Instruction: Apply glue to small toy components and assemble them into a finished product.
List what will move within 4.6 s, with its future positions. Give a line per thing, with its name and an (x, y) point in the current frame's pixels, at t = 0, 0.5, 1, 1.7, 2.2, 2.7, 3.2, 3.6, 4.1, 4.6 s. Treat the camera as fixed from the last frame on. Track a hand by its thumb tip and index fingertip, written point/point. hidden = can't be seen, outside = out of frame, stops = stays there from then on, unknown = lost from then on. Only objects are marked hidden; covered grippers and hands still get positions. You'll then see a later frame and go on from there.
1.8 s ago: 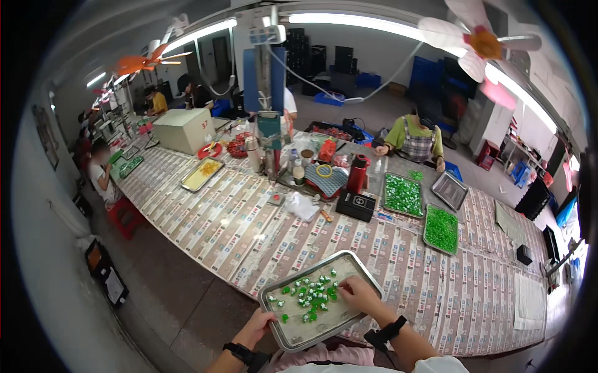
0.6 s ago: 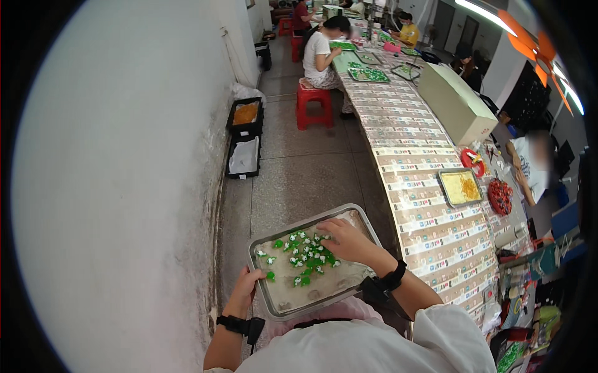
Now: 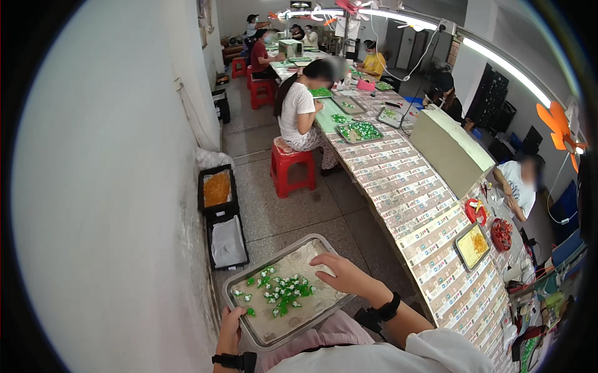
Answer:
metal tray with a few green and white toy parts: (288, 292) (265, 207) (243, 148) (228, 110) (234, 94) (240, 76) (240, 71) (243, 68) (241, 64) (231, 59)
left hand: (244, 309)/(244, 299) (227, 215)/(229, 211) (216, 150)/(218, 155) (207, 109)/(208, 113) (216, 94)/(217, 98) (225, 75)/(227, 79) (226, 70)/(227, 74) (230, 68)/(231, 71) (229, 64)/(230, 66) (222, 60)/(222, 61)
right hand: (320, 275)/(315, 265) (269, 194)/(266, 190) (265, 121)/(264, 120) (234, 95)/(234, 94) (236, 87)/(234, 84) (242, 60)/(242, 60) (240, 65)/(241, 64) (243, 61)/(243, 61) (243, 56)/(243, 55) (239, 52)/(239, 50)

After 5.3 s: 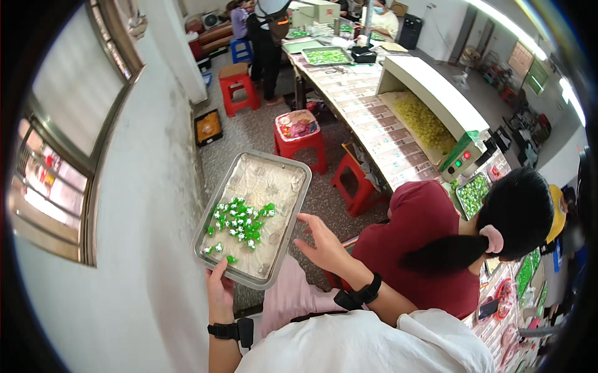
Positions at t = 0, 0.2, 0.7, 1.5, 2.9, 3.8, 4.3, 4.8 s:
metal tray with a few green and white toy parts: (252, 218) (273, 172) (290, 91) (332, 88) (268, 61) (293, 61) (309, 60) (299, 65)
left hand: (226, 260)/(220, 249) (241, 199)/(238, 193) (260, 98)/(259, 99) (295, 93)/(298, 94) (224, 70)/(226, 72) (251, 85)/(252, 85) (269, 80)/(271, 80) (273, 73)/(276, 77)
right hand: (301, 241)/(302, 216) (303, 201)/(312, 174) (319, 126)/(329, 111) (349, 96)/(350, 97) (275, 66)/(283, 65) (287, 62)/(300, 57) (300, 66)/(314, 60) (303, 72)/(315, 71)

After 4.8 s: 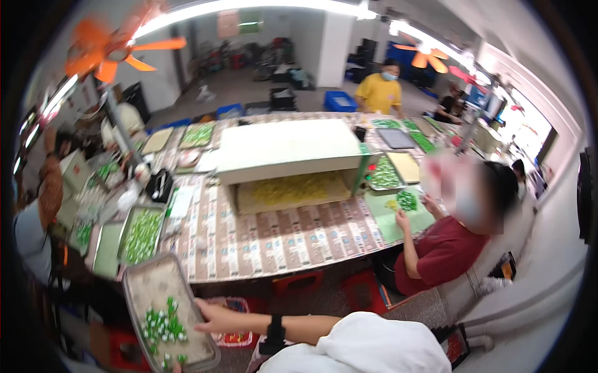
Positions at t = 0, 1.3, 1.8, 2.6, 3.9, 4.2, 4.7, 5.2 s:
metal tray with a few green and white toy parts: (168, 317) (222, 246) (225, 239) (192, 171) (211, 205) (216, 208) stops
left hand: (177, 363)/(177, 354) (199, 314)/(206, 312) (196, 308)/(203, 307) (173, 263)/(176, 263) (177, 251)/(180, 253) (164, 260)/(167, 259) (154, 269)/(156, 268) (165, 259)/(167, 259)
right hand: (197, 328)/(191, 301) (273, 255)/(263, 241) (275, 251)/(265, 237) (220, 180)/(216, 176) (230, 219)/(232, 215) (237, 221)/(245, 215) (223, 238)/(225, 237) (220, 234)/(219, 230)

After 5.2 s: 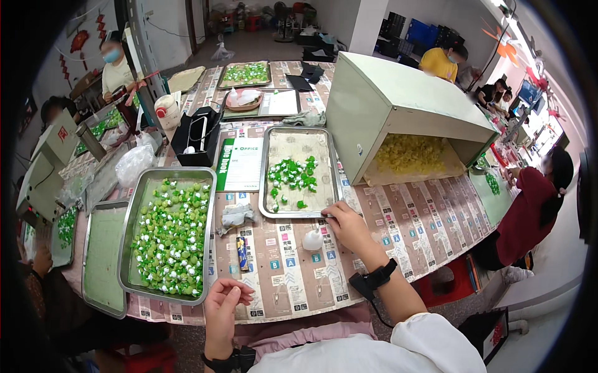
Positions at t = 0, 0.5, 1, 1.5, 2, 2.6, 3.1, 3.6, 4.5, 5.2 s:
left hand: (237, 288)/(241, 286) (262, 227)/(266, 226) (265, 216)/(267, 211) (274, 217)/(266, 215) (269, 216)/(273, 216) (257, 219)/(257, 214) (250, 219)/(251, 213) (256, 217)/(257, 211) (244, 216)/(247, 209) (253, 211)/(253, 204)
right hand: (331, 219)/(329, 213) (354, 223)/(351, 214) (389, 171)/(389, 167) (367, 169)/(368, 156) unknown

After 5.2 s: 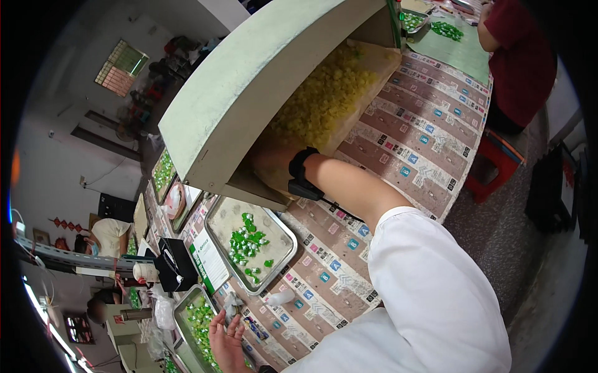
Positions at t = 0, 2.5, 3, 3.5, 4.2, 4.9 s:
left hand: (219, 325)/(220, 314) (223, 330)/(223, 322) (224, 325)/(228, 318) (222, 324)/(227, 315) (227, 352)/(228, 340) unknown

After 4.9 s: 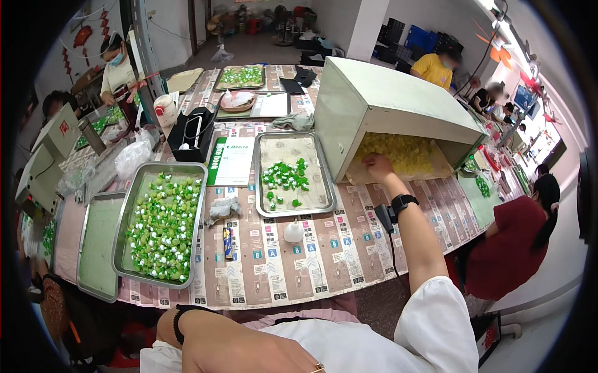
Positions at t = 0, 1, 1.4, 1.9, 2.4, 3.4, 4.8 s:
left hand: outside outside outside (252, 303)/(299, 306) (187, 211)/(202, 204) (195, 209)/(209, 202) (281, 255)/(283, 248)
right hand: (371, 165)/(366, 161) (369, 160)/(364, 156) (362, 154)/(359, 151) (364, 136)/(364, 126) (348, 143)/(347, 137) (364, 151)/(364, 145) (291, 261)/(292, 253)

